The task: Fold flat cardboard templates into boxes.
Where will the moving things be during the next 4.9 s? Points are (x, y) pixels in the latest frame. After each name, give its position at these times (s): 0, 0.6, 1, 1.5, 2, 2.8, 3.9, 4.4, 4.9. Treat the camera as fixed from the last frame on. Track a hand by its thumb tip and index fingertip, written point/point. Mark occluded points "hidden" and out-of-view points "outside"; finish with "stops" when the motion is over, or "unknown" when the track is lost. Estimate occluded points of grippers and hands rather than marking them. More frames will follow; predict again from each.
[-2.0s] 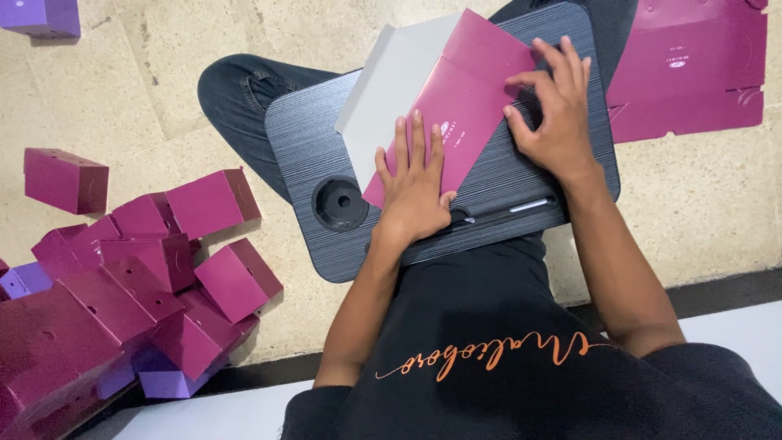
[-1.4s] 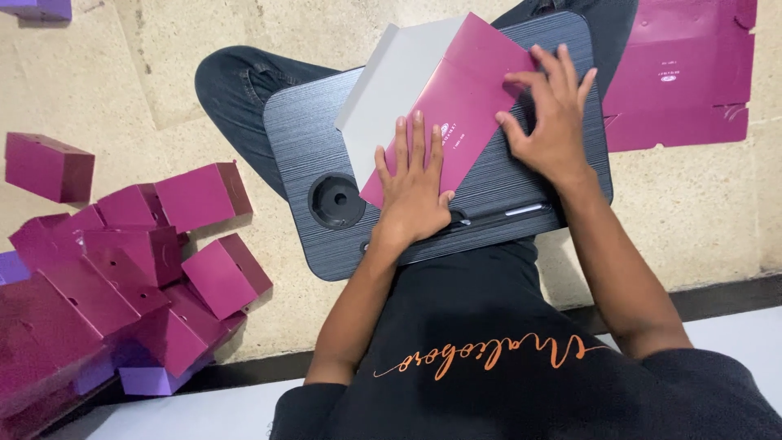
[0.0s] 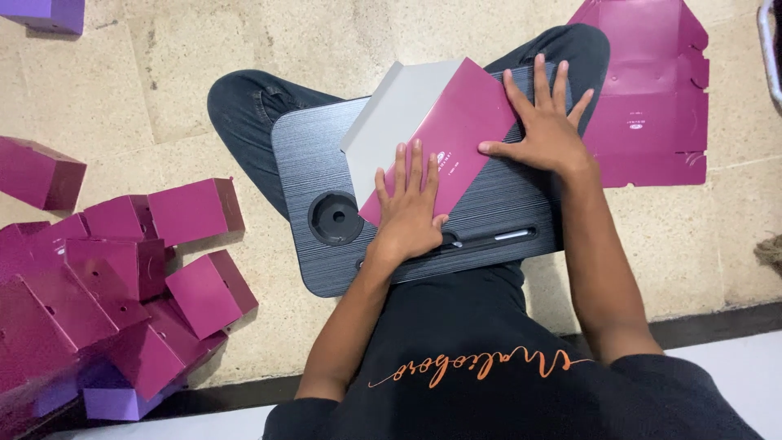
magenta and grey cardboard box template: (428, 137) (429, 138) (431, 139) (427, 141) (430, 144) (437, 157) (458, 181) (436, 168) (434, 160)
left hand: (443, 218)/(433, 153) (449, 218)/(438, 157) (450, 216)/(436, 158) (450, 219)/(415, 145) (454, 218)/(418, 140) (430, 187)/(402, 129) (372, 204)/(393, 221) (342, 167)/(362, 160) (451, 218)/(460, 177)
right hand: (478, 151)/(506, 71) (497, 120)/(509, 83) (436, 206)/(454, 143) (492, 124)/(510, 92) (457, 174)/(466, 136) (471, 175)/(479, 185) (553, 174)/(560, 147) (586, 183)/(571, 131) (578, 199)/(538, 130)

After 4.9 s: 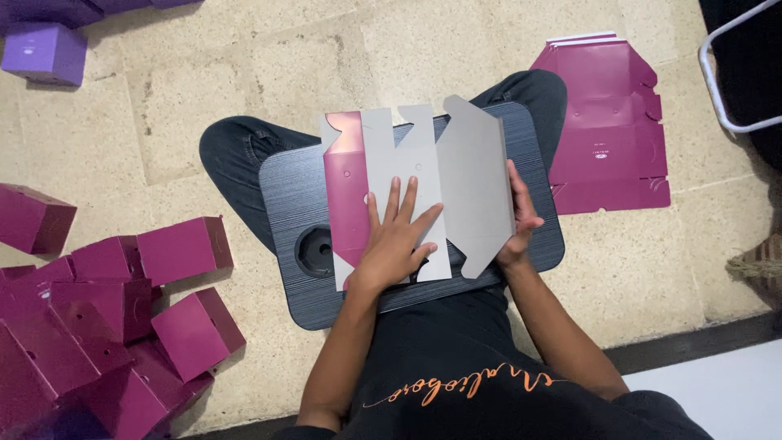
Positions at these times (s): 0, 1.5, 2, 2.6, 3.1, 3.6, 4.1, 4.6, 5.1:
magenta and grey cardboard box template: (415, 193) (396, 173) (399, 173) (399, 175) stops
left hand: (435, 248)/(440, 209) (433, 234)/(421, 187) (439, 240)/(423, 192) (440, 242)/(423, 194) (440, 242)/(423, 193) (440, 242)/(422, 194) (440, 246)/(424, 194) (439, 247)/(426, 195) (444, 250)/(430, 197)
right hand: (549, 225)/(510, 163) (434, 226)/(439, 196) (430, 226)/(442, 199) (460, 162)/(476, 144) (433, 216)/(442, 186) (454, 166)/(473, 135) (434, 218)/(450, 180) (456, 172)/(469, 145) (455, 172)/(469, 147)

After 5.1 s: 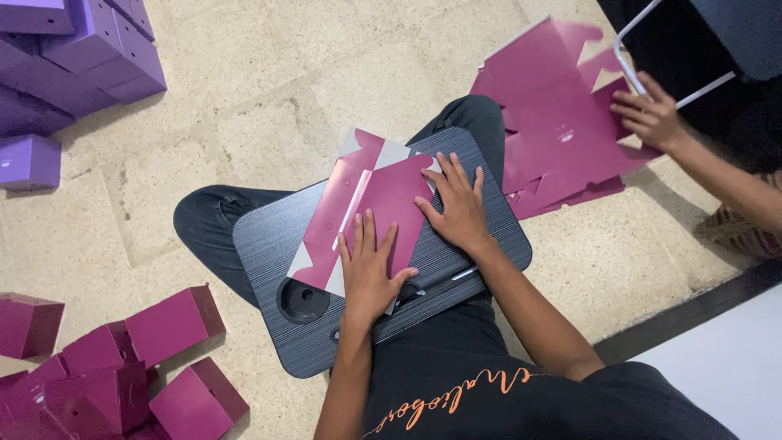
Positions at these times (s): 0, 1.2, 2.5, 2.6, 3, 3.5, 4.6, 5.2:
magenta and grey cardboard box template: (367, 214) (367, 215) (364, 214) (364, 214) (364, 214) (363, 215) (366, 214) (328, 162)
left hand: (418, 272)/(395, 225) (417, 268)/(396, 224) (417, 269)/(395, 224) (417, 269)/(396, 224) (416, 268)/(396, 223) (403, 259)/(394, 226) (381, 242)/(354, 203) (349, 212)/(350, 192)
right hand: (414, 197)/(422, 173) (415, 198)/(422, 174) (414, 197)/(422, 173) (414, 197)/(422, 173) (414, 197)/(422, 173) (405, 216)/(419, 175) (406, 209)/(420, 172) (418, 199)/(427, 168)

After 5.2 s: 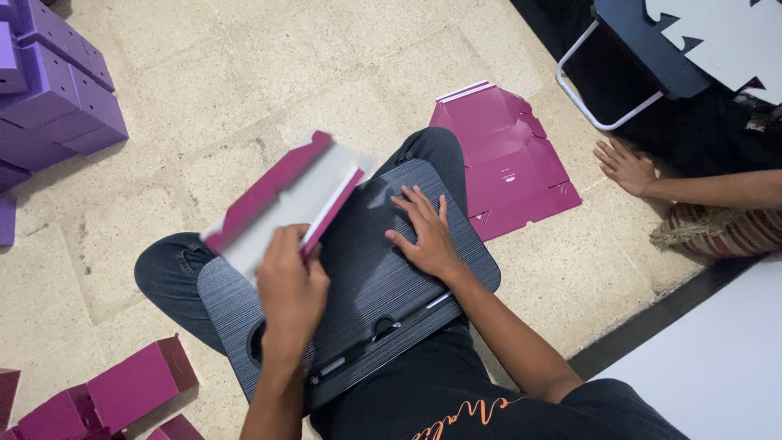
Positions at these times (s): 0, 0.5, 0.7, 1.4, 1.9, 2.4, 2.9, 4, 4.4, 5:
magenta and grey cardboard box template: (287, 205) (347, 216) (341, 214) (333, 206) (338, 218) (348, 211) (350, 210) (349, 204) stops
left hand: (312, 252)/(312, 233) (342, 282)/(352, 279) (344, 294)/(352, 296) (358, 312)/(357, 309) (363, 315)/(356, 287) (382, 306)/(361, 271) (391, 314)/(363, 269) (391, 315)/(365, 267) stops
right hand: (383, 232)/(390, 200) (398, 233)/(402, 229) (396, 235)/(407, 237) (399, 232)/(420, 249) (376, 271)/(393, 268) (381, 297)/(383, 292) (394, 303)/(399, 300) (393, 275)/(401, 276) (389, 261)/(401, 263) (392, 231)/(409, 233)

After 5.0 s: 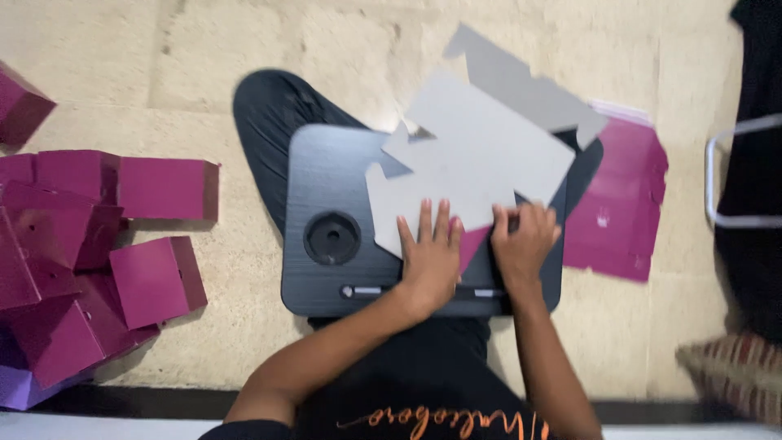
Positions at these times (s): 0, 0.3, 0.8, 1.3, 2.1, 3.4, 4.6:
magenta and grey cardboard box template: (474, 153) (490, 150) (491, 155) (491, 154) (494, 162) (495, 158) (450, 174)
left hand: (455, 279)/(457, 220) (460, 276)/(460, 222) (458, 249)/(459, 218) (456, 250)/(469, 220) (441, 262)/(489, 216) (465, 251)/(476, 213) (446, 274)/(458, 232)
right hand: (494, 206)/(510, 218) (516, 204)/(527, 212) (541, 247)/(546, 217) (532, 245)/(562, 208) (490, 225)/(508, 208) (525, 196)/(531, 202) (461, 234)/(471, 215)

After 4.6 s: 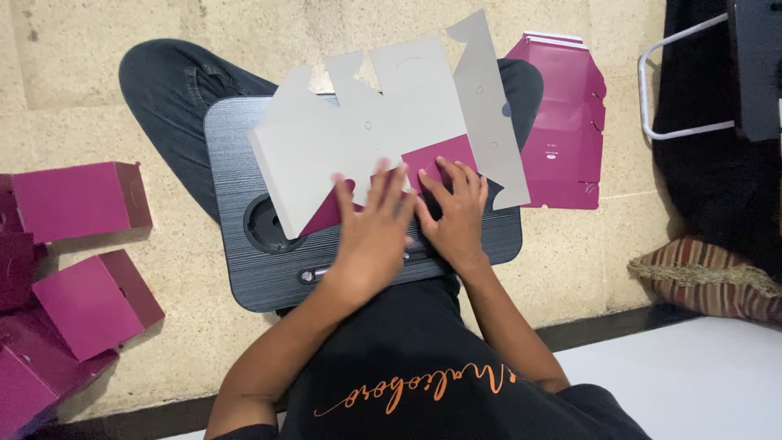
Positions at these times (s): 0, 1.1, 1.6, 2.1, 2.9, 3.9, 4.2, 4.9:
magenta and grey cardboard box template: (391, 134) (390, 137) (390, 138) (390, 132) (374, 144) (377, 138) stops
left hand: (403, 240)/(409, 196) (418, 243)/(416, 192) (417, 241)/(416, 192) (420, 242)/(416, 191) (394, 246)/(392, 201) (425, 259)/(427, 197) (455, 250)/(457, 194) (455, 246)/(458, 190)
right hand: (414, 197)/(420, 176) (431, 192)/(438, 201) (451, 181)/(456, 192) (480, 170)/(485, 179) (499, 193)/(476, 170) (471, 176)/(493, 151) (468, 181)/(482, 157) (468, 189)/(482, 155)

